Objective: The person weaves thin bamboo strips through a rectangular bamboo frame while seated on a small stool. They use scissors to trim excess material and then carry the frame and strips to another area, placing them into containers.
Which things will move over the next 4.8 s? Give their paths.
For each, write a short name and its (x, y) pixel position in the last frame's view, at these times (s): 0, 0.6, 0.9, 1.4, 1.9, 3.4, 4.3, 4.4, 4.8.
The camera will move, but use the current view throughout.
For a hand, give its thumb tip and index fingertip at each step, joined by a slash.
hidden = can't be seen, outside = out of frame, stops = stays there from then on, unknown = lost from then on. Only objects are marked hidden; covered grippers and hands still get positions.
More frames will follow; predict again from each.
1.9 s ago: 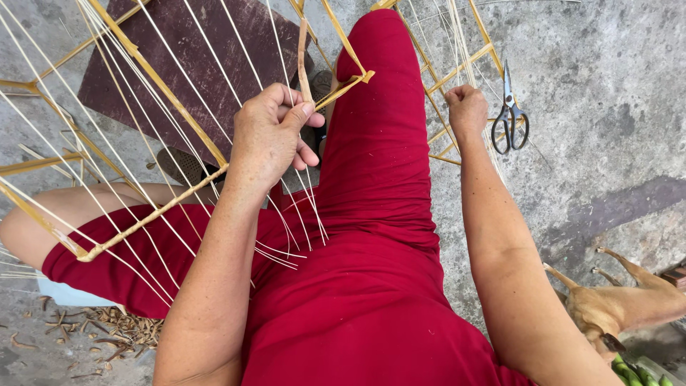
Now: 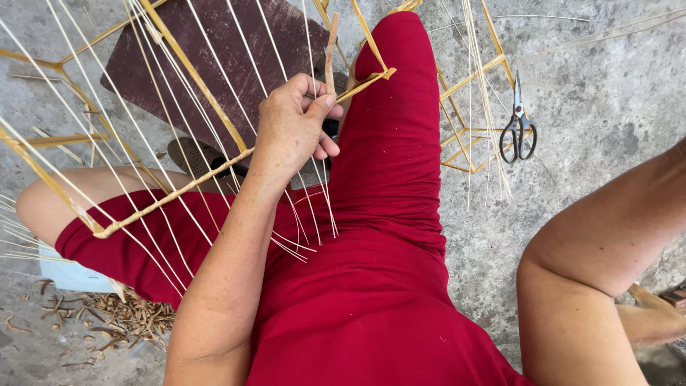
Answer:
rectangular bamboo frame with thin ribs: (195, 70) (196, 68) (195, 69) (200, 72) (203, 69) (207, 83) (204, 78) stops
pair of thin bamboo strips: (638, 25) (632, 41) (630, 33) (581, 24) (458, 16) (339, 89) (334, 66) (332, 60) (339, 53)
left hand: (327, 96)/(330, 98) (332, 93)/(335, 96) (332, 93)/(334, 95) (332, 93)/(335, 96) (337, 91)/(336, 97) (328, 90)/(322, 77) stops
right hand: (676, 15)/(663, 11) outside/(663, 25) outside/(654, 27) (661, 19)/(617, 16) outside (351, 139)/(341, 151) (347, 76)/(334, 60) (348, 73)/(335, 60) (346, 79)/(341, 63)

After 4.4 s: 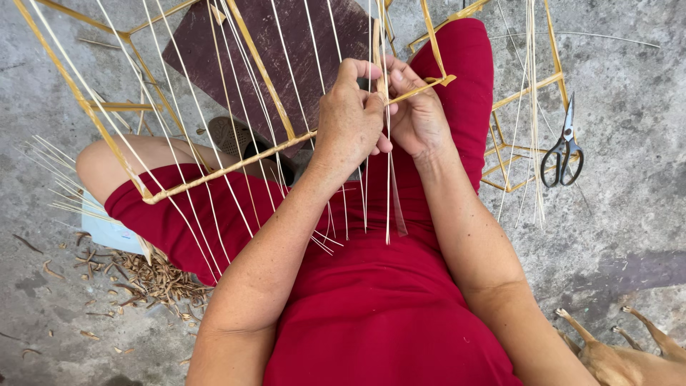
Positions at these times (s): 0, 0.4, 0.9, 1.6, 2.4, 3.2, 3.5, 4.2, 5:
rectangular bamboo frame with thin ribs: (257, 62) (257, 62) (258, 64) (259, 66) (261, 64) (259, 63) (259, 63) (248, 62) (239, 59)
pair of thin bamboo strips: (383, 59) (391, 53) (389, 55) (369, 59) (377, 62) (377, 58) (379, 61) (372, 50) (365, 55)
short flat tan binding strip: (377, 56) (379, 53) hidden hidden (416, 106) (405, 107) (413, 106) (395, 80) (390, 80)
left hand: (380, 92)/(374, 74) (377, 93)/(373, 74) (386, 84)/(389, 90) (397, 93)/(388, 93) (370, 86)/(368, 65) (399, 102)/(390, 100) (375, 91)/(359, 52) (396, 94)/(394, 105) (389, 95)/(386, 104)
right hand: (396, 74)/(384, 60) (393, 80)/(391, 63) (393, 91)/(383, 88) (459, 65)/(427, 94) (435, 111)/(435, 113) (398, 112)/(392, 94) (418, 110)/(417, 110) (528, 58)/(524, 55) (494, 125)/(493, 125)

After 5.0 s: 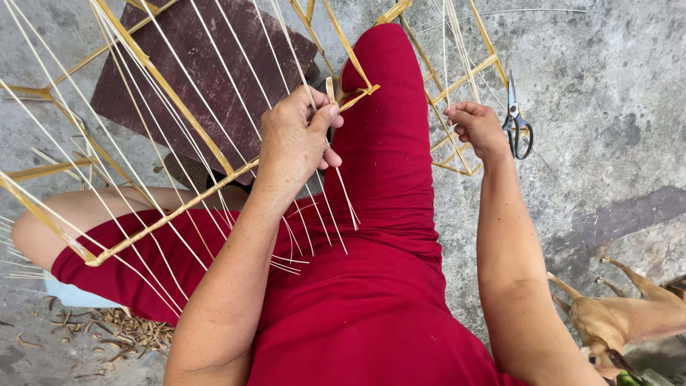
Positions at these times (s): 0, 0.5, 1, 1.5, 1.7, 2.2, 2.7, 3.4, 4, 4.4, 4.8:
rectangular bamboo frame with thin ribs: (171, 96) (175, 95) (183, 93) stops
pair of thin bamboo strips: (300, 70) (303, 65) (311, 65) (311, 61) (311, 61) (312, 63) (311, 62) (312, 64) (311, 63) (313, 58) (316, 58)
single thin bamboo strip: (445, 54) (461, 59) (411, 47) (349, 32) (338, 33) (335, 41) (333, 46) (322, 54) (327, 57) (321, 51) (328, 51)
left hand: (332, 105)/(332, 114) (335, 100)/(335, 109) (335, 95)/(334, 99) (339, 93)/(336, 95) (338, 93)/(334, 93) (336, 92)/(331, 90) (335, 92)/(331, 90) (334, 91)/(322, 83) (334, 92)/(322, 85) (338, 91)/(323, 88) (338, 93)/(326, 89)
right hand: (448, 110)/(447, 111) (480, 93)/(478, 91) unknown

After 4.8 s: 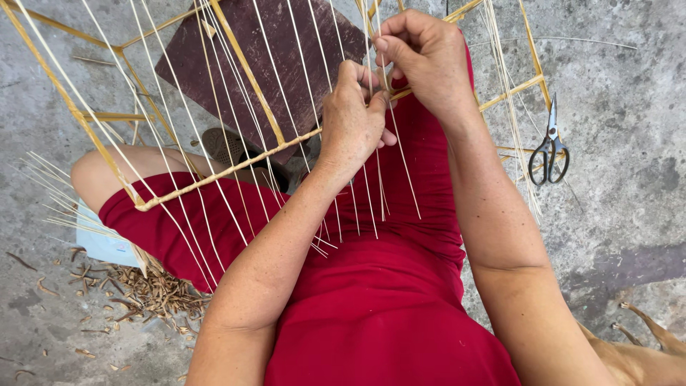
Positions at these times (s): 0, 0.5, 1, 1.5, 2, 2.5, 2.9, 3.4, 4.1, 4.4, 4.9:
rectangular bamboo frame with thin ribs: (244, 66) (247, 70) (250, 72) (260, 70) (282, 63) (327, 16) outside outside outside outside outside
pair of thin bamboo strips: (369, 54) (370, 57) (373, 55) (389, 47) (417, 16) hidden hidden hidden hidden hidden hidden
single thin bamboo strip: (382, 48) (384, 57) (383, 59) (390, 53) (403, 21) (457, 76) (511, 105) (537, 89) (544, 90) (540, 97) (531, 101)
long flat tan binding strip: hidden hidden hidden (129, 250) (129, 250) (129, 250) (129, 250) (135, 189) (127, 194) (137, 186) (113, 188)
short flat tan binding strip: (386, 80) (391, 92) (396, 101) (404, 96) hidden hidden hidden hidden hidden hidden hidden
left hand: (384, 90)/(373, 85) (382, 91)/(386, 83) (389, 81)/(393, 89) (399, 94)/(400, 90) (421, 75)/(423, 77) (435, 77)/(431, 49) (92, 201)/(97, 189) (156, 207)/(150, 202) (151, 198)/(144, 197) (172, 197)/(162, 193) (137, 190)/(135, 180)
right hand: (380, 39)/(380, 39) (415, 97)/(405, 90) (397, 101)/(391, 101) (421, 88)/(417, 96) (431, 86)/(432, 73) (472, 48)/(475, 51) (509, 24)/(513, 49) (536, 22)/(541, 42) (542, 24)/(548, 39) (536, 28)/(545, 45) (529, 34)/(534, 46)

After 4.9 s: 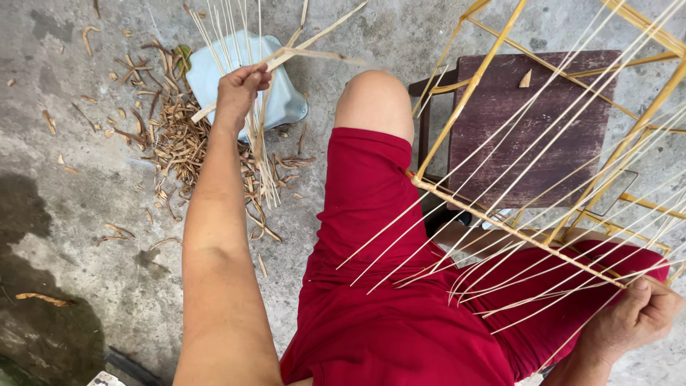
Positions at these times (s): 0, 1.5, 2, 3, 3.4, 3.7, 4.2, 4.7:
rectangular bamboo frame with thin ribs: (595, 172) (516, 119) (510, 119) (501, 124) (497, 122) stops
single thin bamboo strip: (587, 324) (601, 215) (602, 225) (585, 212) (580, 208) (581, 213) (581, 215) (497, 273)
long flat tan binding strip: (277, 61) (597, 292) (536, 268) (621, 309) (619, 320) (660, 337) (657, 319) (633, 318)
left hand: (264, 65)/(270, 56) (563, 286)/(570, 276) (553, 261)/(546, 250) (547, 243)/(544, 239) (544, 240)/(542, 236) (543, 242)/(544, 238) (540, 243)/(545, 239) (543, 241)/(538, 240)
right hand: (636, 290)/(625, 297) (558, 239)/(568, 239) (557, 257)/(569, 242) (648, 336)/(641, 323) (632, 324)/(621, 318) (659, 325)/(643, 320) (651, 301)/(633, 297) (564, 277)/(565, 276)

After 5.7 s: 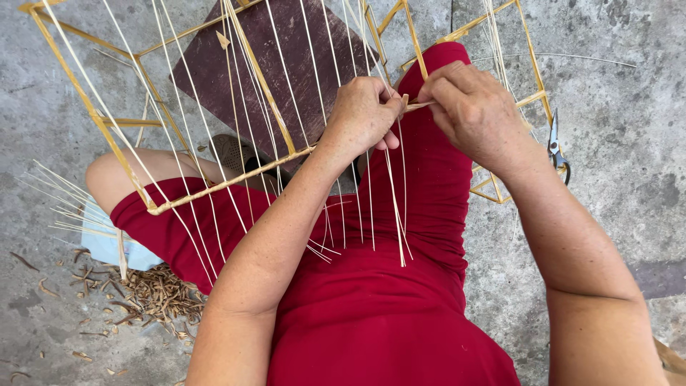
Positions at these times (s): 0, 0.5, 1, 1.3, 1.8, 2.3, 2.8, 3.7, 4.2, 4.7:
single thin bamboo strip: (404, 161) (392, 61) (401, 163) (400, 162) (386, 59) (384, 62) (385, 68) (385, 66) (405, 171) hidden
long flat tan binding strip: (439, 103) (477, 126) (381, 29) (384, 29) (373, 32) (375, 41) (414, 127) (529, 147) (458, 142) (406, 139)
left hand: (402, 97)/(395, 111) (401, 101)/(398, 110) (399, 102)/(396, 116) (399, 104)/(396, 115) (398, 96)/(394, 98) (388, 93)/(395, 113) (397, 93)/(402, 96) (398, 94)/(403, 95) (413, 119)/(412, 100) (404, 116)/(402, 109)
right hand: (431, 105)/(432, 98) (440, 96)/(434, 116) outside/(525, 6) (439, 130)/(428, 144) (547, 57)/(538, 55) (389, 128)/(393, 91) (422, 127)/(420, 138) (543, 148)/(515, 164) unknown

